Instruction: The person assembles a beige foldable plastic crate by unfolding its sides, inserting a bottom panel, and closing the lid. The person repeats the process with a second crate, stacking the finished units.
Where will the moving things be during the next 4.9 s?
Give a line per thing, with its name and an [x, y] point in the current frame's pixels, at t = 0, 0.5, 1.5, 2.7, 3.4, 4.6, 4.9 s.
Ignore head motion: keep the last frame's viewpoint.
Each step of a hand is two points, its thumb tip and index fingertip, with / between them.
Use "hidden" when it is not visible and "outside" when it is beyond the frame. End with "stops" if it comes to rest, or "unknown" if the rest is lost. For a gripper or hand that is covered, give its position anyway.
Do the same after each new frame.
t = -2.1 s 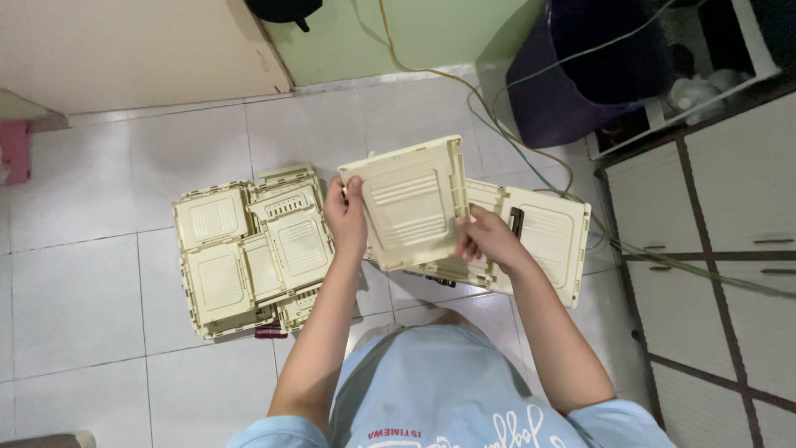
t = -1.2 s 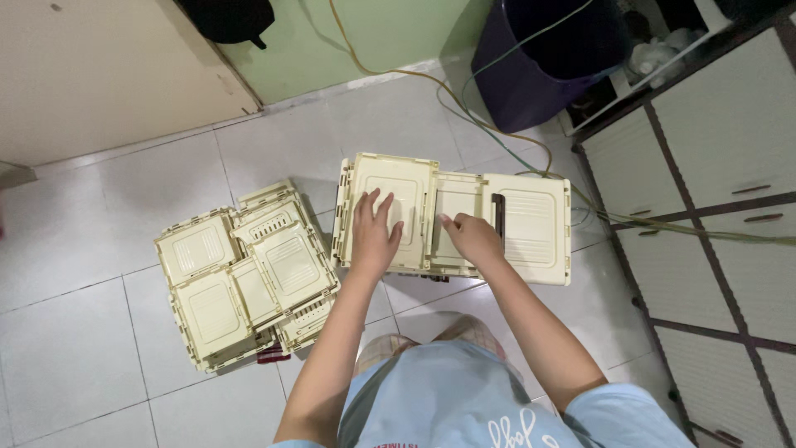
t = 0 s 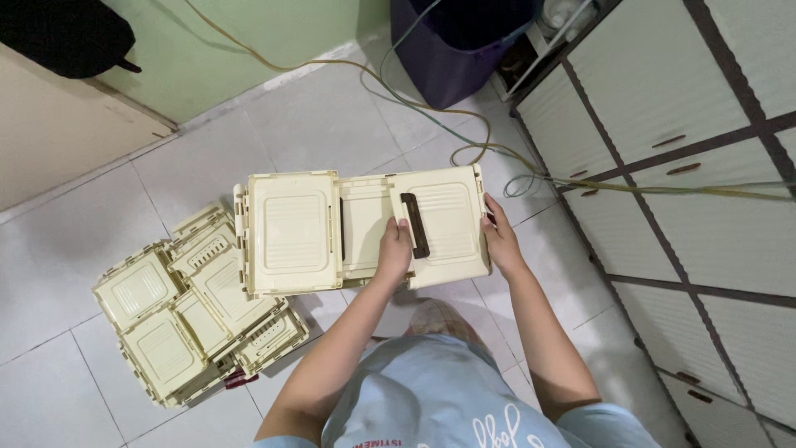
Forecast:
beige square side panel: [295, 233] [295, 233] [295, 233] [295, 233] [271, 236] [335, 213] [470, 261]
beige square side panel: [442, 227] [435, 219] [442, 213] [437, 195] [427, 211] [519, 236] [634, 318]
beige foldable crate: [363, 229] [363, 229] [363, 229] [348, 234] [342, 252] [425, 254] [555, 313]
left hand: [402, 220]/[404, 220] [384, 212]/[388, 211] [342, 252]/[325, 227] [212, 274]/[215, 266] [238, 288]/[216, 272] [284, 286]/[251, 254] [408, 308]/[387, 267]
right hand: [485, 218]/[483, 197] [490, 202]/[482, 175] [481, 214]/[493, 196] [529, 215]/[506, 201] [478, 233]/[485, 215] [566, 263]/[574, 243] [665, 358]/[679, 334]

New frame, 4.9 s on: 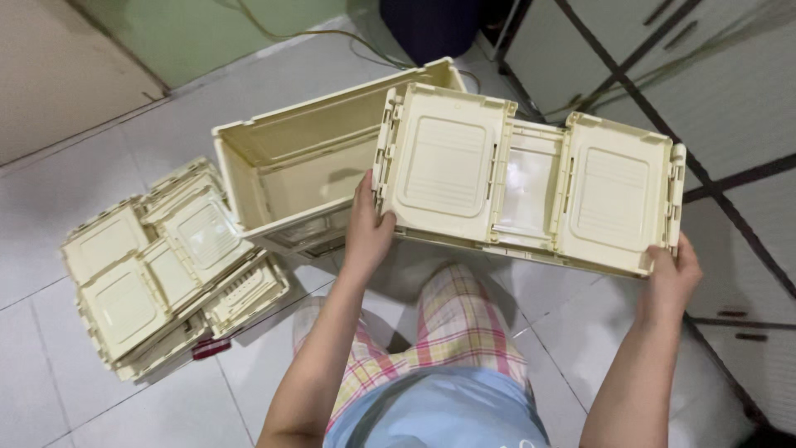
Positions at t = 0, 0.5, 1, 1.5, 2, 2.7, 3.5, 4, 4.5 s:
beige square side panel: [448, 162] [573, 219] [553, 220] [540, 217] [538, 214] [534, 203] stops
beige square side panel: [613, 197] [707, 307] [641, 290] [617, 277] [618, 271] [602, 271] stops
beige foldable crate: [531, 187] [640, 267] [597, 255] [578, 248] [575, 245] [563, 238] stops
beige foldable crate: [317, 168] [317, 168] [317, 168] [317, 168] [317, 168] [332, 168] [337, 178] [345, 192] [352, 185]
panel with tinted doors: [317, 230] [317, 230] [317, 230] [317, 230] [317, 230] [392, 226] [370, 231] [382, 243] [387, 236]
left hand: [389, 210]/[366, 167] [514, 237]/[515, 195] [513, 224]/[515, 196] [505, 225]/[506, 198] [514, 212]/[515, 189] [489, 180]/[485, 151] [488, 187]/[474, 191] [503, 197]/[489, 199] [507, 190]/[501, 189]
right hand: [653, 247]/[665, 223] [711, 366]/[730, 351] [644, 334]/[661, 326] [621, 312]/[642, 307] [618, 306]/[650, 304] [501, 174]/[507, 147] [489, 177]/[485, 154] [506, 191]/[499, 169] [508, 182]/[505, 160]

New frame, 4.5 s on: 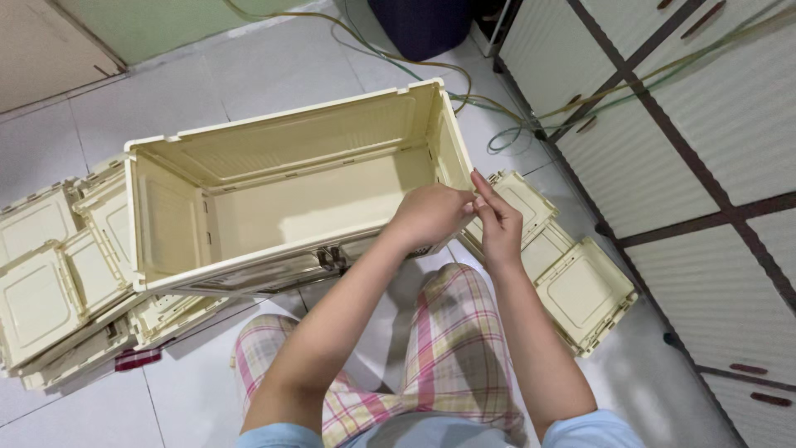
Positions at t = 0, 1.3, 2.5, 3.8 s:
beige foldable crate: [305, 193] [281, 196] [256, 208] [283, 218]
panel with tinted doors: [328, 258] [316, 235] [350, 226] [345, 221]
left hand: [474, 210]/[469, 207] [364, 219]/[350, 175] [125, 233]/[120, 213] [226, 281]/[223, 265]
right hand: [477, 200]/[475, 176] [415, 213]/[410, 173] [148, 292]/[151, 281] [297, 235]/[281, 202]

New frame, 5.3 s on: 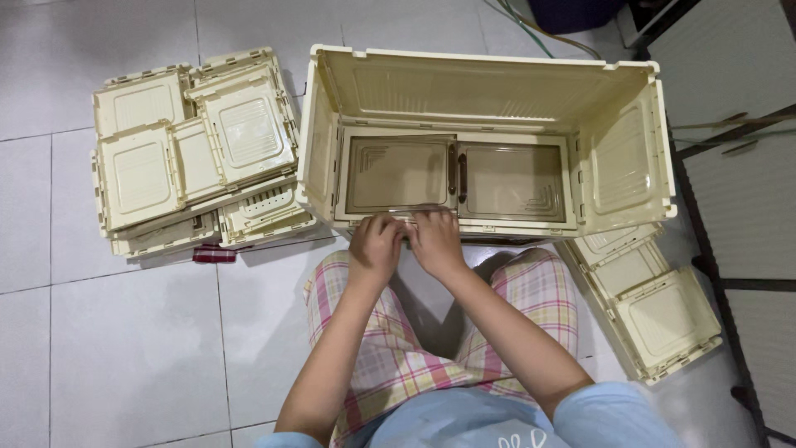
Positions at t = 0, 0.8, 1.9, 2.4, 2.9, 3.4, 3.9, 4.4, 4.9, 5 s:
left hand: [398, 236]/[400, 226] [383, 251]/[393, 228] [371, 204]/[378, 206] [356, 181]/[366, 184] [421, 169]/[423, 146] [424, 140]/[435, 133] [430, 142]/[441, 133] [589, 100]/[603, 78] [631, 98]/[628, 86] [634, 102]/[630, 93]
right hand: [412, 228]/[415, 213] [406, 208]/[413, 216] [509, 235]/[511, 207] [561, 213]/[552, 203] [532, 157]/[546, 146] [513, 158]/[513, 135] [508, 163]/[519, 133] [632, 102]/[652, 62] [642, 103]/[638, 90] [648, 104]/[641, 92]

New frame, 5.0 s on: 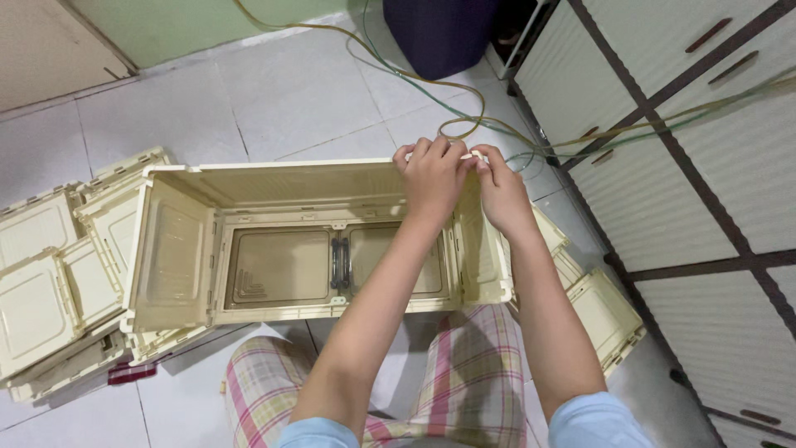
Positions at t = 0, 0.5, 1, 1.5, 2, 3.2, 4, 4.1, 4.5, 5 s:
beige foldable crate: [326, 245] [327, 238] [322, 241] [328, 243] [320, 261] [318, 258] [329, 260] [335, 262] [332, 262] [307, 271]
long beige ribbed panel: [317, 187] [323, 181] [317, 189] [326, 193] [325, 201] [319, 219] [332, 248] [334, 252] [334, 254] [312, 260]
left hand: [469, 158]/[462, 152] [472, 159]/[463, 153] [467, 189]/[462, 180] [319, 179]/[314, 165] [217, 195]/[209, 162] [122, 195]/[148, 189] [173, 310]/[173, 306] [187, 310]/[185, 303] [233, 286]/[219, 284] [231, 294]/[197, 274]
right hand: [480, 159]/[475, 147] [484, 159]/[475, 148] [476, 155]/[468, 145] [463, 162]/[472, 129] [279, 219]/[280, 176] [279, 235]/[257, 230] [307, 288]/[277, 276] [307, 293]/[279, 279] [309, 302]/[279, 290] [307, 315]/[277, 297]

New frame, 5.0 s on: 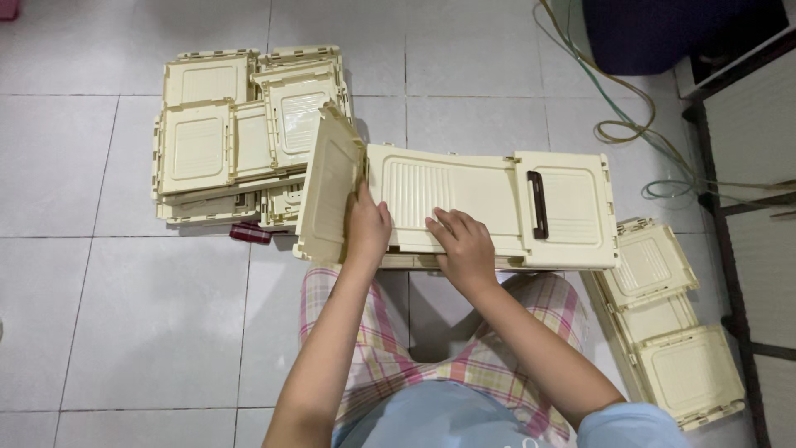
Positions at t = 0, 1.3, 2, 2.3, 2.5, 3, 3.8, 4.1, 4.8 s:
long beige ribbed panel: [466, 202] [465, 210] [478, 190] [481, 197] [469, 216] [462, 221] [476, 219] stops
left hand: [383, 204]/[362, 176] [359, 193]/[346, 179] [313, 182]/[343, 165] [345, 181]/[352, 165] [354, 187]/[332, 155] [388, 218]/[375, 176] [337, 221]/[347, 175] [396, 238]/[405, 190] [440, 257]/[443, 218]
right hand: [444, 249]/[429, 221] [673, 254]/[676, 230] [623, 201]/[605, 198] [589, 168]/[623, 163] [535, 165]/[567, 163] [514, 178]/[526, 171] [640, 230]/[658, 191] [594, 246]/[589, 193] [507, 254]/[502, 221]

